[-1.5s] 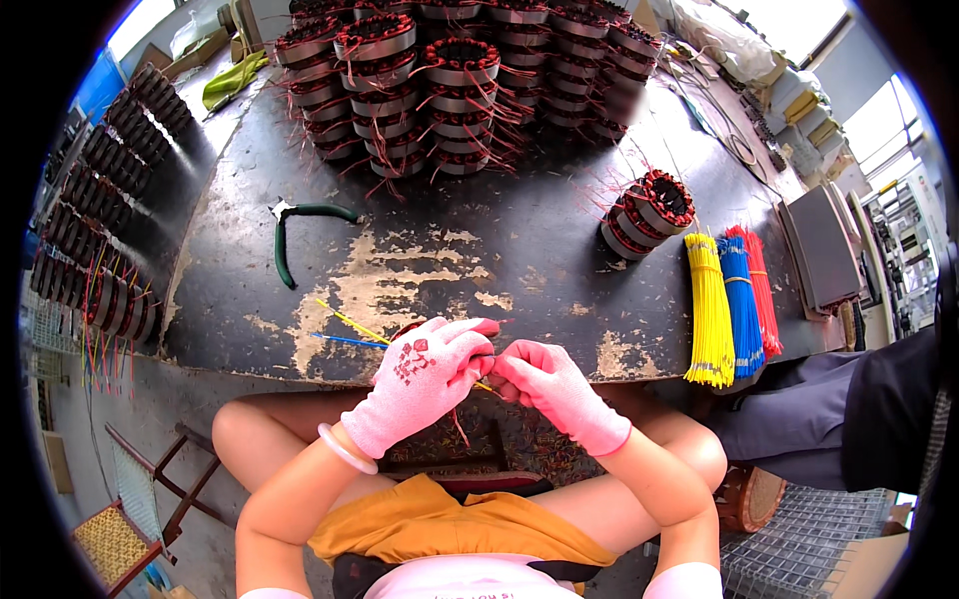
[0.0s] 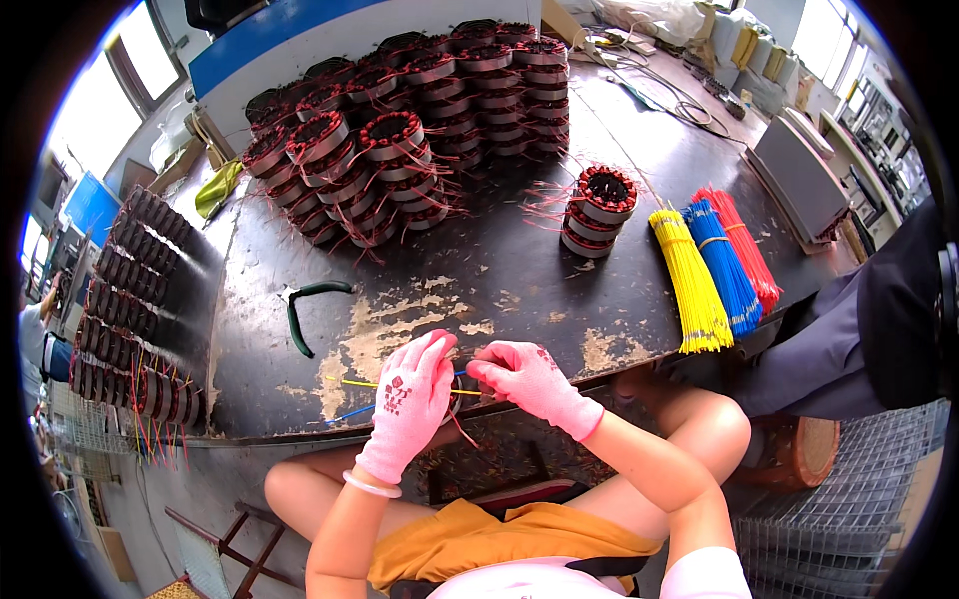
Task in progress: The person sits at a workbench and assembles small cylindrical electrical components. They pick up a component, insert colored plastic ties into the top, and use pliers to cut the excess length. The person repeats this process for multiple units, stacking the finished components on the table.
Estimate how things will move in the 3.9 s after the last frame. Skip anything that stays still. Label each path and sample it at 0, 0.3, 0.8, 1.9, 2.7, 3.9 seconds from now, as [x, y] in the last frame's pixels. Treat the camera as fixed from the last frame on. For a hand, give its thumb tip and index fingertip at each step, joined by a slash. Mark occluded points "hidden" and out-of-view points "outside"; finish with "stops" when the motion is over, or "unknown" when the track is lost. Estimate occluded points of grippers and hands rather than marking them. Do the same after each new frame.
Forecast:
red lead wire: hidden hidden hidden hidden [405, 401] [378, 388]
blue lead wire: [354, 412] [361, 398] [449, 376] hidden [369, 385] [369, 385]
left hand: [445, 368]/[448, 341] [448, 368]/[451, 342] [434, 369]/[442, 353] [455, 385]/[452, 345] [423, 398]/[435, 381] [442, 349]/[442, 329]
right hand: [471, 369]/[472, 370] [478, 367]/[482, 379] [758, 273]/[760, 275] [791, 307]/[792, 314] [794, 305]/[807, 299] [459, 356]/[456, 354]

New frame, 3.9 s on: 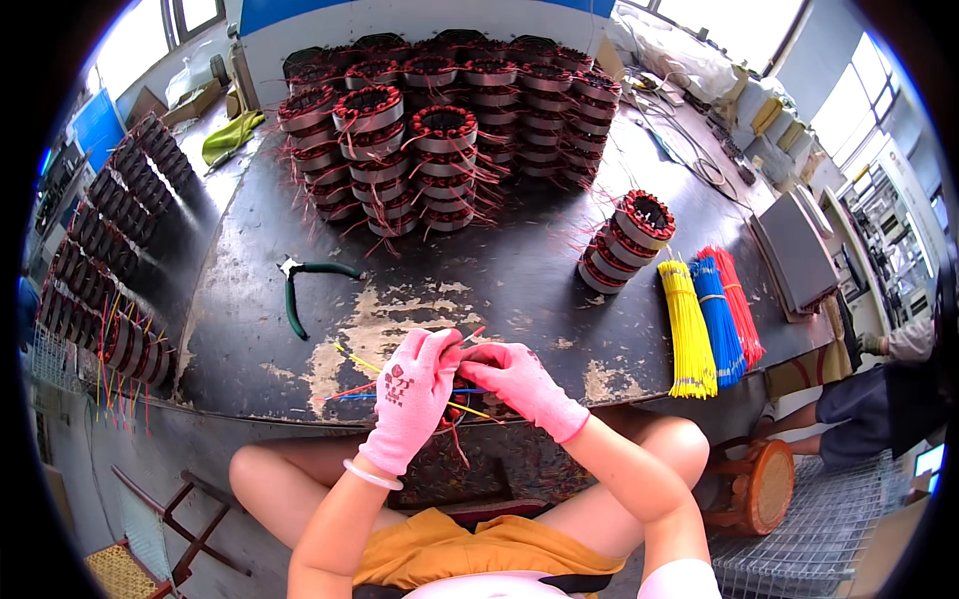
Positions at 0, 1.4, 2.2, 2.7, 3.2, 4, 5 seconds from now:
left hand: [450, 357]/[454, 337] [475, 391]/[475, 383] [479, 393]/[479, 384] [481, 394]/[480, 386] [478, 397]/[481, 386] [480, 398]/[484, 390] [469, 394]/[473, 386]
right hand: [462, 366]/[457, 363] [499, 377]/[501, 353] [495, 388]/[494, 376] [501, 395]/[503, 375] [499, 390]/[495, 402] [501, 389]/[497, 396] [492, 395]/[491, 374]

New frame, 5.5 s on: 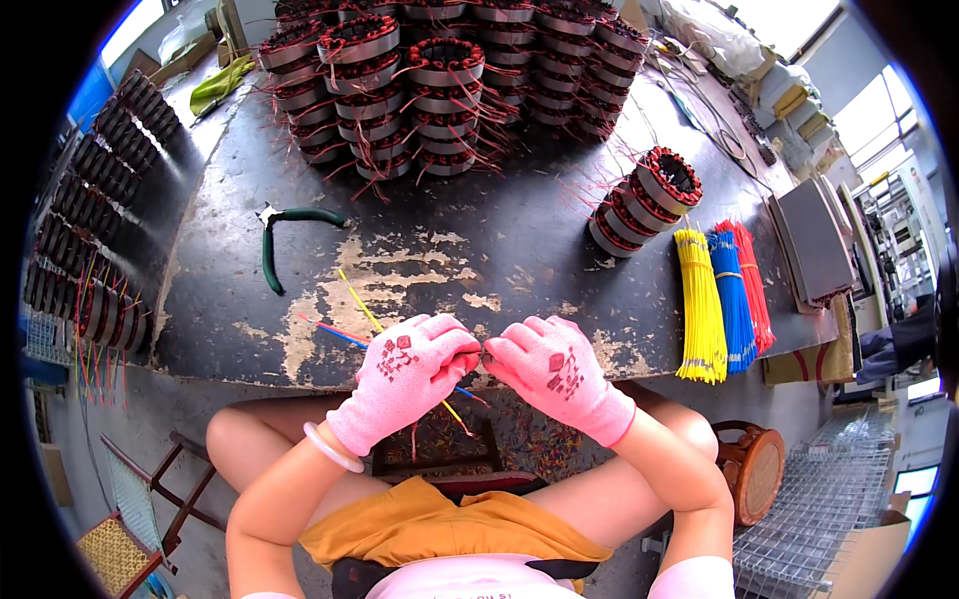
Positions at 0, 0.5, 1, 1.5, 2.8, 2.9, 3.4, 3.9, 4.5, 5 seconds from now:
copper-wound stator ring: hidden hidden [425, 366] [424, 362] [447, 339] [448, 336] [416, 355] stops
green-handled cutting pliers: [279, 226] [279, 226] [279, 226] [279, 226] [515, 292] [552, 290] [532, 344] [520, 346] [530, 340] [524, 368]
red lead wire: [352, 337] [350, 336] [424, 347] [455, 341] hidden hidden [388, 357] [388, 357] [388, 357] [429, 338]
blue lead wire: [351, 341] [351, 341] [351, 341] [418, 375] hidden hidden [391, 355] [391, 355] [391, 355] [428, 352]
left hand: [467, 359]/[468, 351] [466, 358]/[466, 351] [419, 355]/[435, 315] [430, 407]/[443, 320] [472, 376]/[452, 303] [468, 379]/[451, 299] unknown
right hand: [493, 368]/[493, 353] [491, 366]/[496, 349] [460, 342]/[473, 338] [466, 299]/[477, 298] [549, 322]/[537, 321] [561, 315]/[530, 304] [533, 367]/[501, 355] [511, 375]/[486, 362] [525, 363]/[492, 360] [530, 381]/[503, 388]

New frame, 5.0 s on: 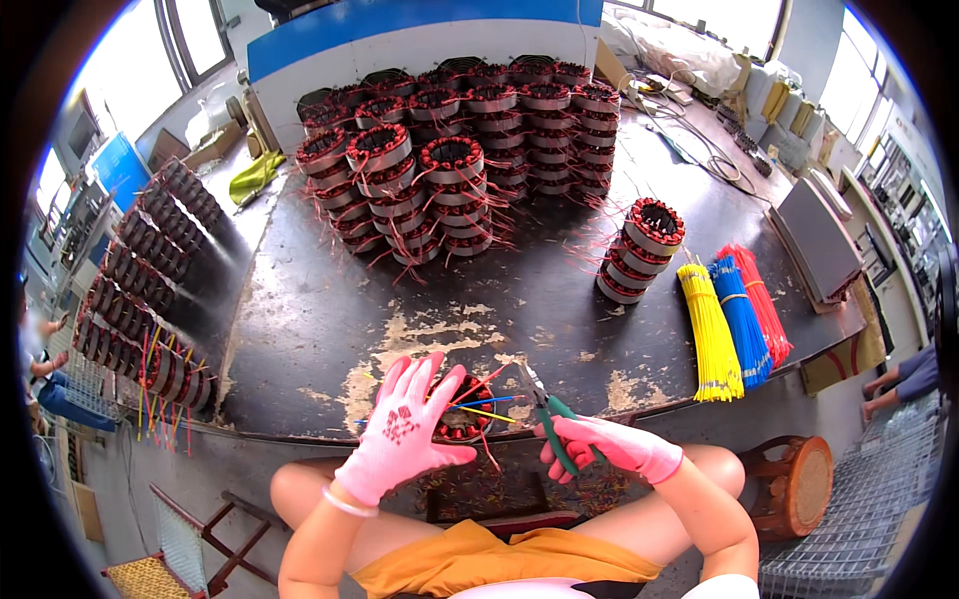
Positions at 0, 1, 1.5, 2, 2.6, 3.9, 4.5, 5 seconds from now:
copper-wound stator ring: [460, 409] [432, 387] [424, 381] [420, 380] [415, 379] [395, 366] [384, 369] [282, 397]
green-handled cutting pliers: [550, 410] [525, 389] [520, 396] [512, 395] [520, 398] [496, 393] [509, 380] [344, 314]
red lead wire: [468, 392] [447, 371] [439, 360] [437, 359] [425, 359] [403, 374] [398, 378] [279, 391]
blue lead wire: [468, 404] [444, 385] [439, 373] [437, 373] [432, 368] [411, 345] [407, 347] [288, 383]
left hand: [469, 454]/[459, 374] [436, 429]/[442, 356] [431, 420]/[427, 350] [431, 420]/[429, 349] [438, 416]/[414, 350] [434, 395]/[389, 352] [424, 399]/[380, 352] [305, 431]/[269, 377]
right hand: [556, 420]/[536, 432] [532, 398]/[523, 420] [525, 404]/[517, 424] [516, 400]/[511, 423] [524, 404]/[522, 428] [507, 390]/[493, 424] [509, 376]/[513, 401] [348, 340]/[372, 300]

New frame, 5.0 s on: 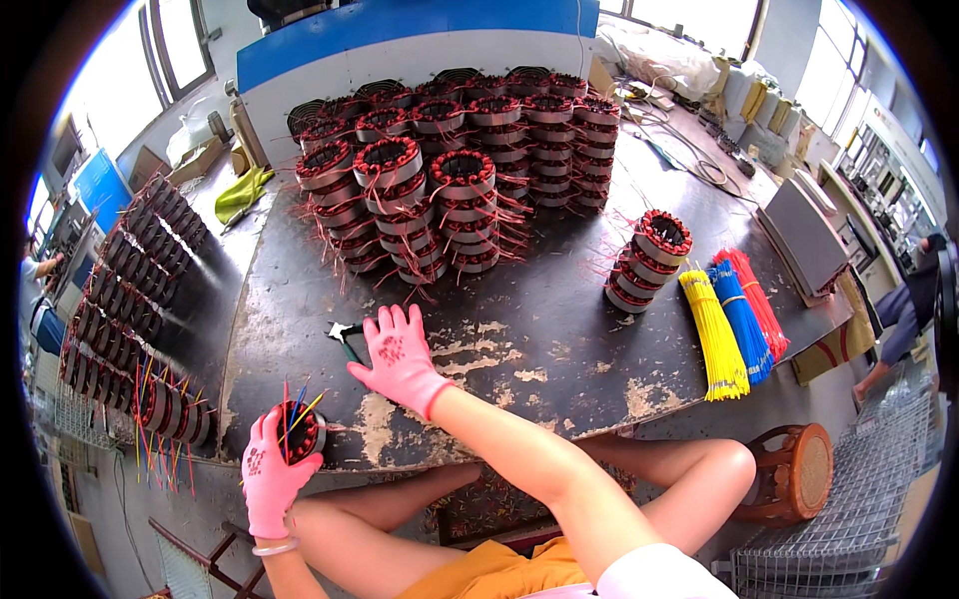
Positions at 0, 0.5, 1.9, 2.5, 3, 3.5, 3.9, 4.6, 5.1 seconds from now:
copper-wound stator ring: [297, 431] [279, 432] [123, 388] [193, 466] stops
copper-wound stator ring: [662, 237] [662, 237] [662, 237] [658, 231] [540, 383] [528, 391] [528, 397] [520, 415] [520, 415]
yellow lead wire: hidden hidden hidden hidden hidden hidden hidden [473, 434] [429, 490]
left hand: [317, 462]/[275, 409] [324, 452]/[276, 419] [151, 381]/[126, 364] [338, 417]/[308, 365] [535, 404]/[534, 375] [537, 427]/[540, 398] [554, 427]/[541, 398] [556, 464]/[577, 452] [543, 470]/[549, 448]
right hand: [356, 365]/[378, 322] [524, 317]/[523, 277] [509, 374]/[501, 338] [643, 271]/[651, 247] [544, 413]/[553, 393] [720, 366]/[728, 368] [739, 374]/[744, 377] [604, 492]/[603, 472] [571, 470]/[574, 454]

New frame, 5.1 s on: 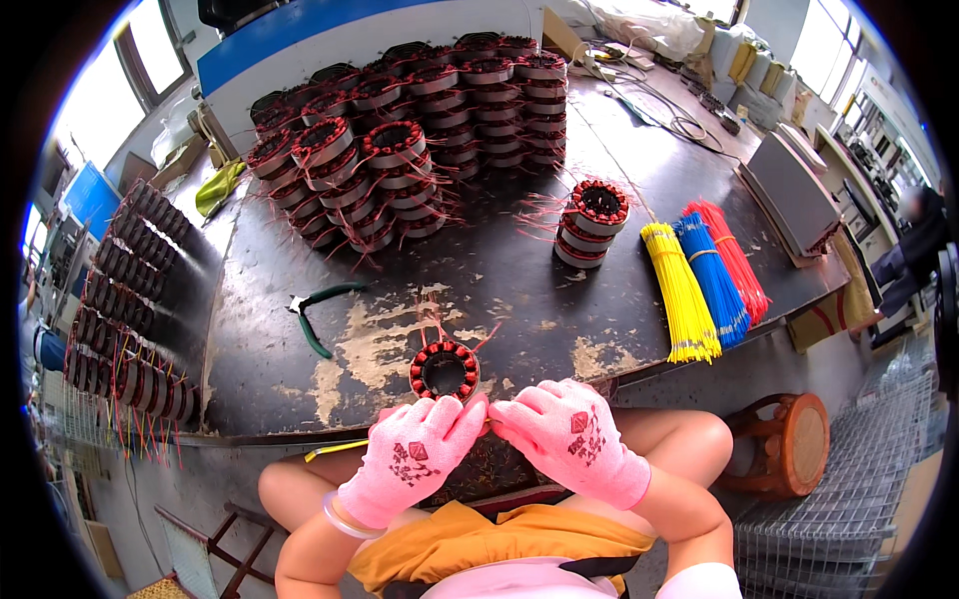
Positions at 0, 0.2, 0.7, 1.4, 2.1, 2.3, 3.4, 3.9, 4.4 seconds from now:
copper-wound stator ring: [445, 374] [445, 374] [445, 374] [438, 393] [441, 393] [443, 394] [437, 382] [424, 381] [425, 382]
yellow lead wire: [357, 445] [337, 448] [369, 437] [355, 409] [374, 408] [375, 406] [388, 404] stops
left hand: [475, 431]/[476, 407] [446, 416]/[444, 397] [437, 376]/[443, 351] [434, 374]/[440, 354] [452, 377]/[454, 356] [459, 379]/[462, 364] [484, 382]/[479, 367] [483, 383]/[482, 375] [484, 383]/[482, 375]
right hand: [501, 431]/[500, 415] [517, 400]/[516, 391] [495, 354]/[491, 332] [498, 393]/[505, 390] [489, 373]/[480, 370] [497, 375]/[487, 364] [495, 361]/[489, 359] [500, 385]/[493, 350] [510, 388]/[502, 368]

